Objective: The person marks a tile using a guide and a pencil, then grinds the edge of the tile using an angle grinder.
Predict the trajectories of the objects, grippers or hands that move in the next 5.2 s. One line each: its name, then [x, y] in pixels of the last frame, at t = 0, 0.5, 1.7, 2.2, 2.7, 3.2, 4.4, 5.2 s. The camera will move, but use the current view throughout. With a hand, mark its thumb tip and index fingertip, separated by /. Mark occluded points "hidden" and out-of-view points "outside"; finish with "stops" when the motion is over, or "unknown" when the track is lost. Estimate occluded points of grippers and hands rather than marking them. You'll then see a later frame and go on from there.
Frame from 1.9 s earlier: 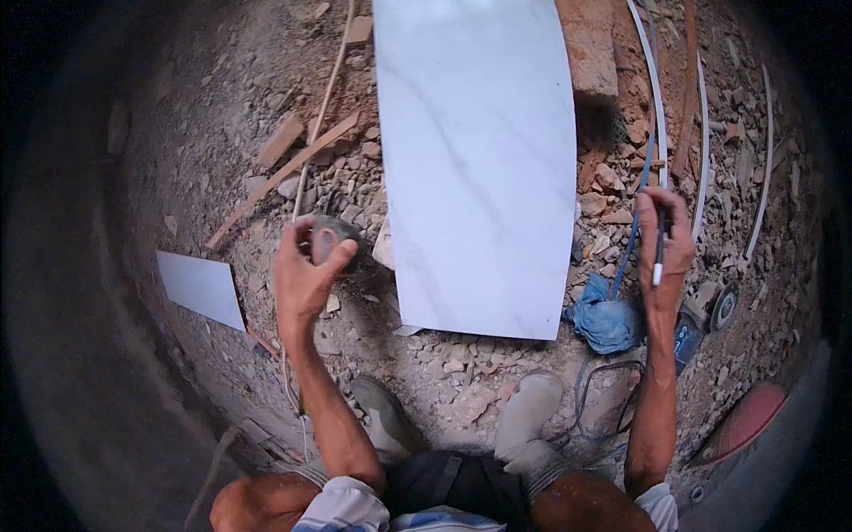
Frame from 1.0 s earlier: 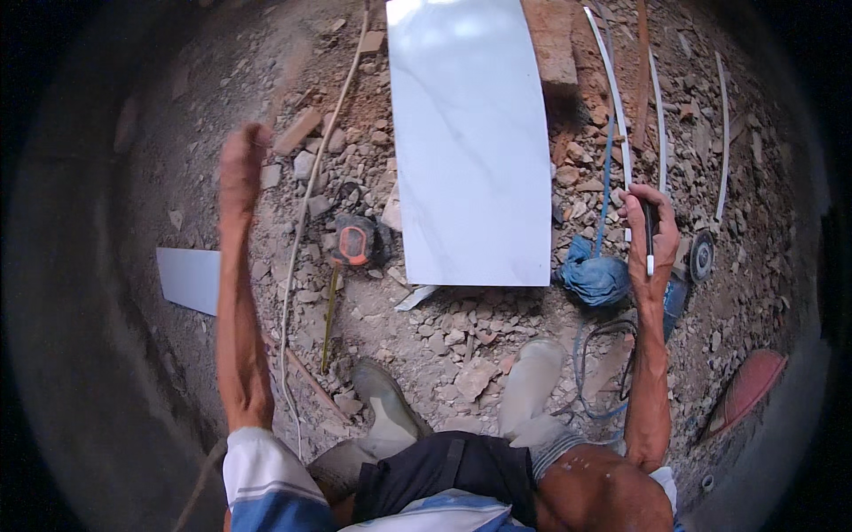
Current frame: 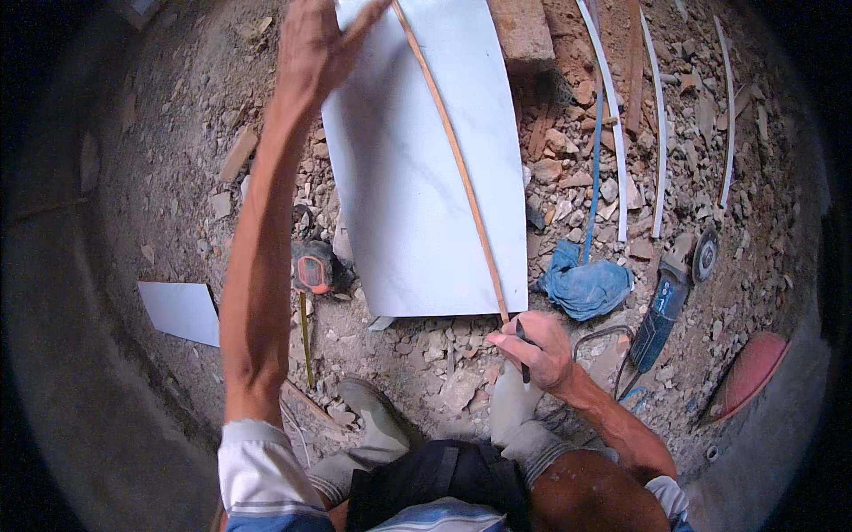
wooden guide strip: [455, 146] [441, 149] [491, 173] [497, 186] [490, 158] [466, 98] [476, 110] [472, 106]
black marker pen with white end: [523, 352] [538, 341] [547, 352] [551, 352] [554, 356] [548, 352] stops
right hand: [503, 350]/[498, 341] [518, 341]/[513, 332] [518, 334]/[529, 334] [522, 336]/[535, 333] [523, 344]/[535, 343] [518, 336]/[534, 336] stops

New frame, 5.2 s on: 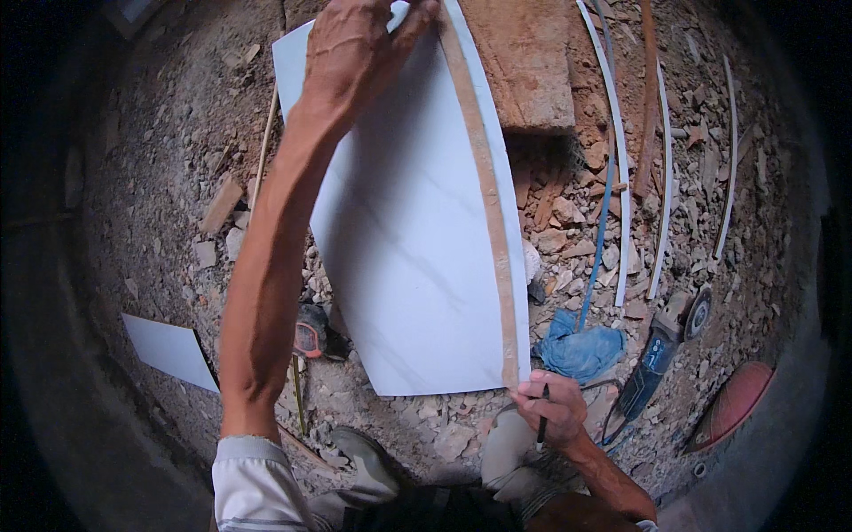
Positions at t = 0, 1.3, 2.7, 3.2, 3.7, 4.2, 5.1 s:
wooden guide strip: [487, 186] [492, 194] [499, 243] [501, 245] [503, 261] [501, 257] [498, 229]
left hand: [441, 9]/outside [457, 140]/[399, 2] unknown

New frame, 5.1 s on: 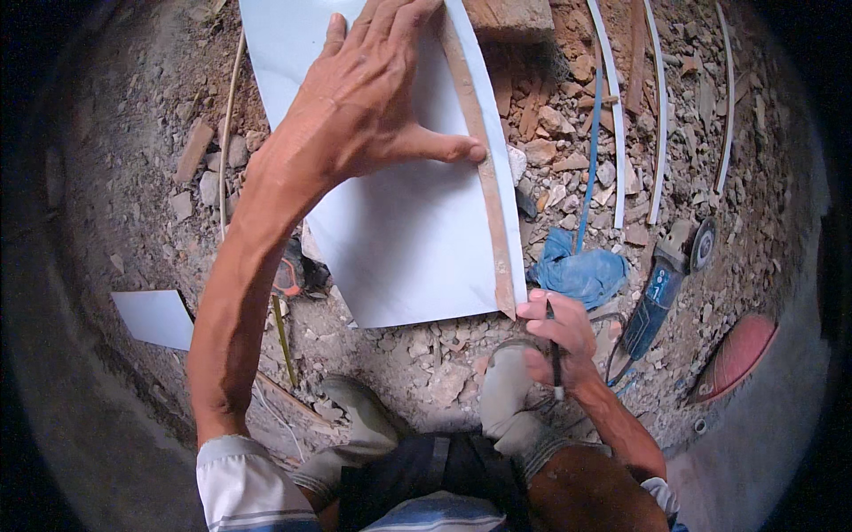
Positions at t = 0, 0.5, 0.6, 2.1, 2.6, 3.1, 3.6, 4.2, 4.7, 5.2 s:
wooden guide strip: [477, 130] [472, 123] [472, 123] [477, 119] [475, 121] [473, 106] [467, 101] [485, 140] [485, 153] [484, 161]
black marker pen with white end: [554, 350] [602, 172] [634, 106] hidden hidden hidden outside outside [554, 80] [548, 208]
left hand: [472, 154]/outside [470, 159]/outside [470, 149]/outside [473, 155]/outside [472, 160]/outside [474, 167]/[433, 0] [476, 163]/[434, 3] [473, 166]/[424, 8] [471, 155]/outside [474, 150]/outside
right hand: [516, 338]/[533, 321] [564, 120]/[558, 96] [562, 33]/[549, 19] outside outside outside outside outside [473, 32]/[495, 33] [513, 185]/[517, 165]

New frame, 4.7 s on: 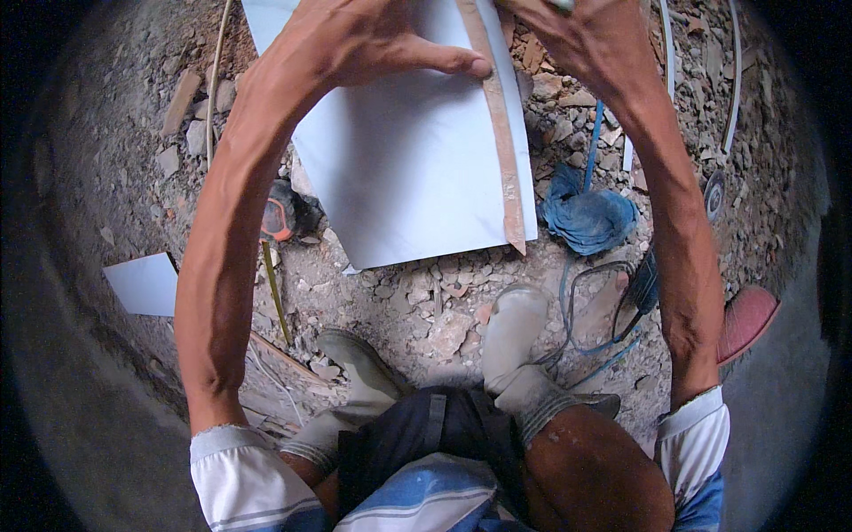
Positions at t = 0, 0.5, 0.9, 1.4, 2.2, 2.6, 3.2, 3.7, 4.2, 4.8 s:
wooden guide strip: [489, 73] [486, 83] [500, 95] [492, 94] [249, 140] [202, 273] stops
black marker pen with white end: [559, 3] [559, 125] [571, 220] [568, 330] [575, 322] [604, 363] [544, 308] [553, 292] [603, 364] [626, 325]
small white pen cap: hidden hidden hidden hidden hidden hidden [493, 262] [525, 262] [260, 217] [517, 264]
left hand: [473, 77]/outside [476, 72]/outside [473, 72]/outside [469, 60]/outside [232, 52]/[193, 51] outside [469, 260]/[498, 203] [529, 282]/[535, 241] [243, 227]/[277, 195] [471, 269]/[491, 223]
right hand: outside [521, 99]/[524, 81] [541, 197]/[547, 180] [543, 312]/[547, 300] [550, 350]/[551, 332] [542, 414]/[551, 387] [514, 354]/[551, 333] [531, 325]/[553, 314] [559, 375]/[573, 344] [586, 334]/[614, 309]

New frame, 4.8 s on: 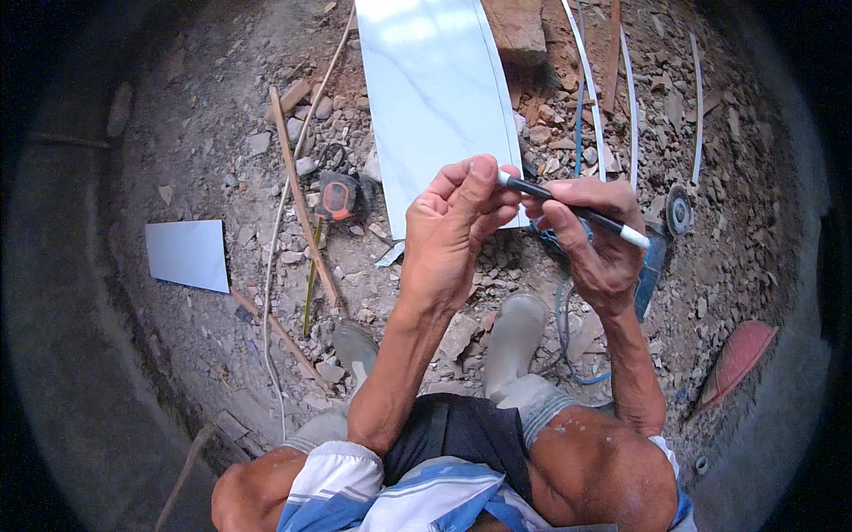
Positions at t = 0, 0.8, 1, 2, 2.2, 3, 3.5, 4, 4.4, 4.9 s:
large white marble tile: [437, 96] [437, 96] [437, 96] [437, 96] [437, 96] [437, 96] [437, 96] [448, 109] [440, 115] [430, 103]
blue angle grinder: [654, 259] [649, 249] [659, 254] [721, 229] [745, 251] [659, 216] [625, 166] [511, 53] [434, 15] [421, 9]
crumpled blue cloth: [551, 230] [551, 230] [551, 230] [551, 230] [539, 262] [480, 303] stops
left hand: [477, 162]/[490, 165] [261, 189]/[250, 189] [345, 154]/[327, 145] [589, 242]/[597, 205] [576, 280]/[588, 258] [631, 183]/[659, 218] [386, 77]/[388, 93] [382, 90]/[380, 109] [382, 96]/[384, 113] [386, 95]/[391, 116]
right hand: [547, 209]/[558, 187] [628, 259]/[655, 262] [646, 267]/[657, 271] [710, 256]/[699, 219] [727, 286]/[718, 241] [682, 296]/[623, 308] [604, 242]/[597, 198] [491, 106]/[515, 75] [428, 54]/[459, 40] [415, 44]/[448, 26]

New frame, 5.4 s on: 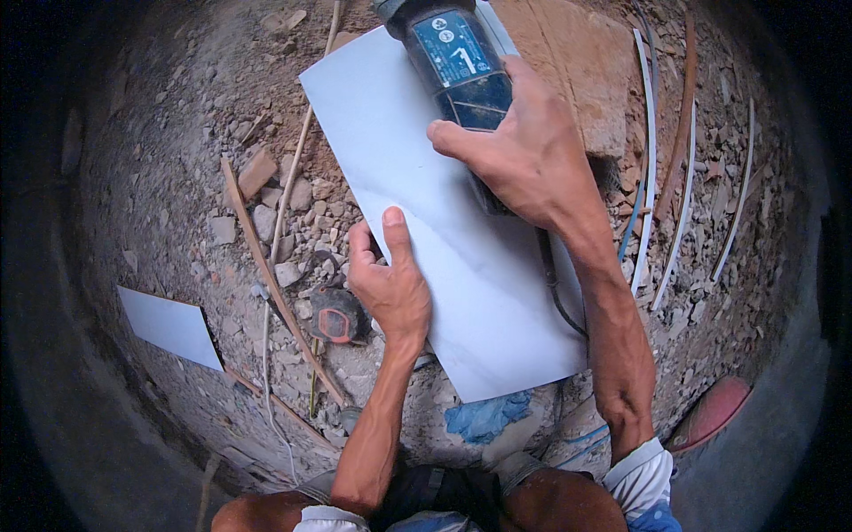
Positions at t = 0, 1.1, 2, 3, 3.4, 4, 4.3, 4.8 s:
large white marble tile: [455, 213] [470, 191] [465, 160] [460, 160] [443, 154] [449, 150] stops
blue angle grinder: [455, 56] [501, 54] [441, 0] outside stops
left hand: [394, 211]/[397, 221] [383, 131]/[387, 144] [423, 206]/[373, 190] [425, 207]/[369, 192] [426, 213]/[373, 198] stops
right hand: [449, 131]/[486, 91] [477, 165]/[518, 103] [436, 67]/[471, 36] [427, 51]/[460, 26] [425, 52]/[457, 31] [421, 48]/[457, 23] stops

